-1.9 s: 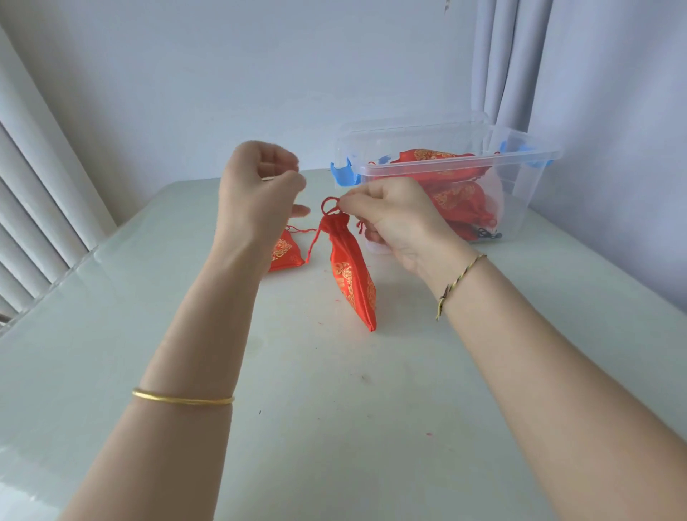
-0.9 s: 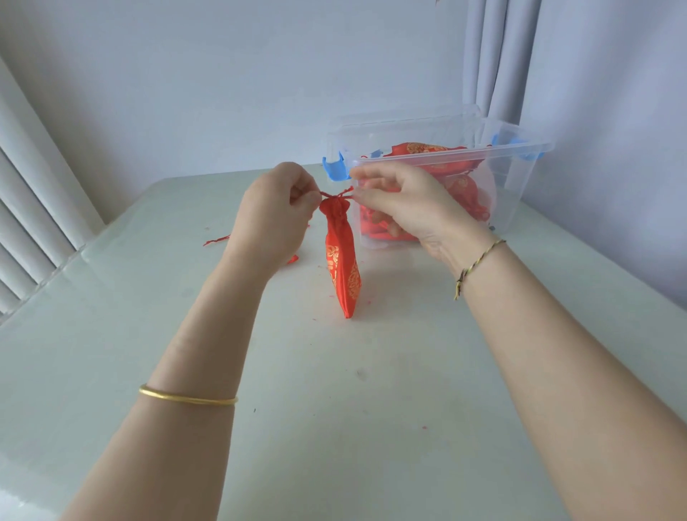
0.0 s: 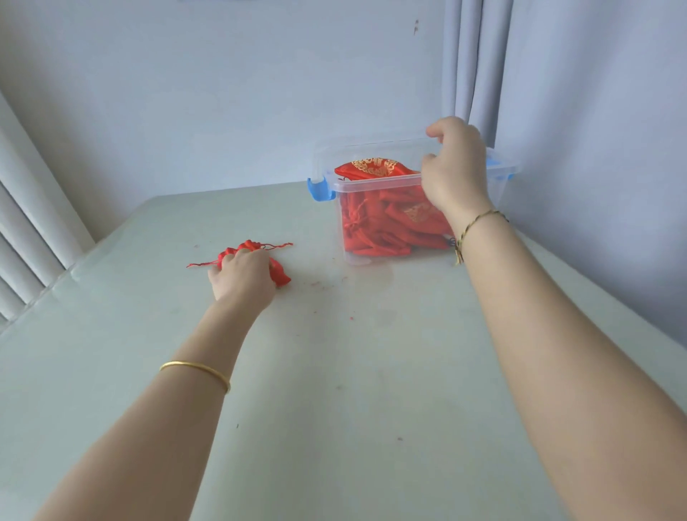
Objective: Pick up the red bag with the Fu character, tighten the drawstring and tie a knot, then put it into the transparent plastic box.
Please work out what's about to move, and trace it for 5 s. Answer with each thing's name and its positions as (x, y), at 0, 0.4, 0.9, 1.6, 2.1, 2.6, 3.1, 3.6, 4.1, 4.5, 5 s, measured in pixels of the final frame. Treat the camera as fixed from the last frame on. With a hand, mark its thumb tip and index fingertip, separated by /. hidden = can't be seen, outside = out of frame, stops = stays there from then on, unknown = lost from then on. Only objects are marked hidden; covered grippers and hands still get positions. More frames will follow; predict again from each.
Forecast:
red drawstring bag with gold Fu character: (263, 266) (301, 304) (310, 300) (312, 284) (306, 281) (292, 246) (292, 302) (301, 300) (286, 285) (314, 307) (315, 292)
left hand: (276, 276)/(278, 269) (274, 267)/(260, 259) (296, 240)/(294, 236) (272, 255)/(283, 242) (239, 219)/(245, 221) (196, 190)/(194, 204) (329, 202)/(332, 206) (322, 187)/(327, 197) (316, 202)/(312, 194) (315, 207)/(337, 189) (307, 190)/(323, 189)
right hand: (440, 153)/(432, 128) (349, 244)/(335, 245) (362, 250)/(337, 229) (368, 233)/(354, 245) (370, 218)/(381, 237) (394, 188)/(401, 196) (331, 144)/(326, 181) (335, 163)/(327, 196) (333, 215)/(341, 238) (324, 207)/(311, 216) (347, 172)/(361, 198)

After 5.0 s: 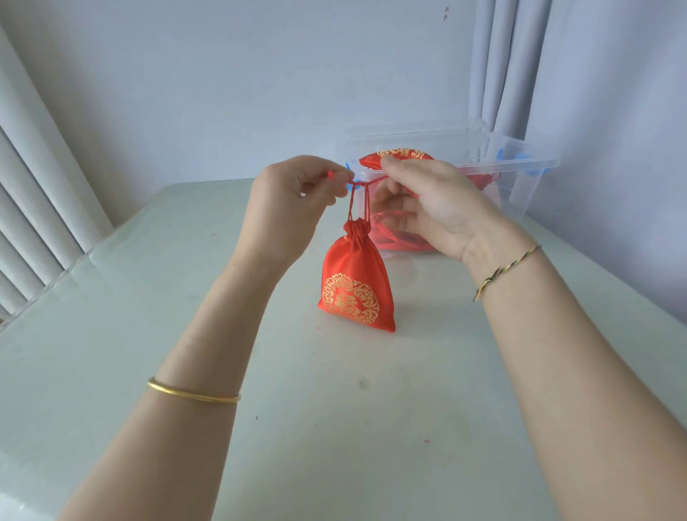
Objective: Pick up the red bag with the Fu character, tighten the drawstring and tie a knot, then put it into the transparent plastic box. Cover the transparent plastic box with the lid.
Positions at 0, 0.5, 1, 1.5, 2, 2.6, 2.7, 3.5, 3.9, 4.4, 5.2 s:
red drawstring bag with gold Fu character: (355, 279) (343, 267) (359, 284) (353, 276) (344, 267) (361, 271) (358, 268) (347, 266) (375, 198) (399, 162) (401, 165)
transparent plastic lid with blue handle: (411, 144) (411, 144) (411, 144) (411, 144) (411, 144) (411, 144) (411, 144) (411, 144) (411, 144) (411, 144) (443, 93)
left hand: (336, 176)/(353, 176) (302, 177)/(300, 191) (360, 204)/(356, 218) (332, 194)/(337, 203) (308, 181)/(310, 177) (346, 200)/(348, 193) (346, 201)/(347, 194) (327, 202)/(334, 210) (323, 150)/(332, 153) (337, 113)/(339, 105) (344, 86)/(349, 77)
right hand: (379, 159)/(393, 186) (379, 185)/(389, 203) (374, 145)/(363, 186) (332, 221)/(342, 206) (350, 204)/(351, 216) (348, 203)/(368, 208) (346, 202)/(366, 208) (355, 219)/(354, 215) (399, 147)/(398, 146) (446, 152)/(470, 143) (553, 103)/(549, 102)

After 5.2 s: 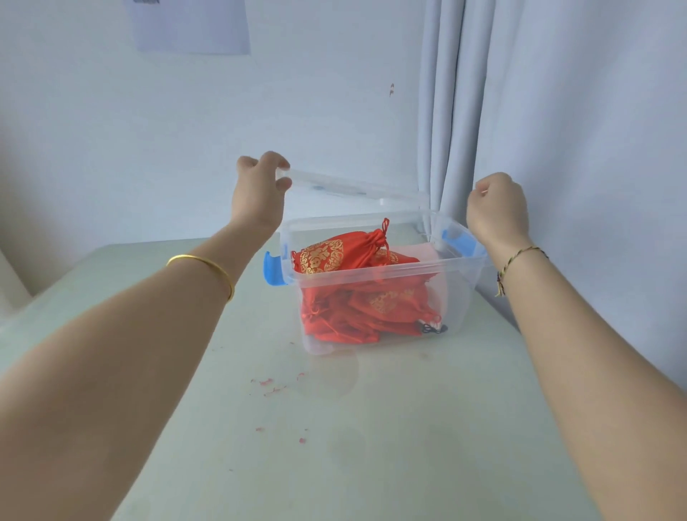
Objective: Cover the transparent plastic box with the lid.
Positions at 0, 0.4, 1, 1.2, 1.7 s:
transparent plastic lid with blue handle: (376, 190) (383, 214) (378, 238) stops
left hand: (276, 174)/(283, 162) (280, 223)/(289, 203) (301, 247)/(293, 237) (299, 249)/(294, 238) (293, 249)/(261, 208)
right hand: (487, 198)/(482, 200) (499, 185)/(491, 195) (481, 238)/(475, 242) (477, 245)/(473, 245) (475, 241)/(498, 210)

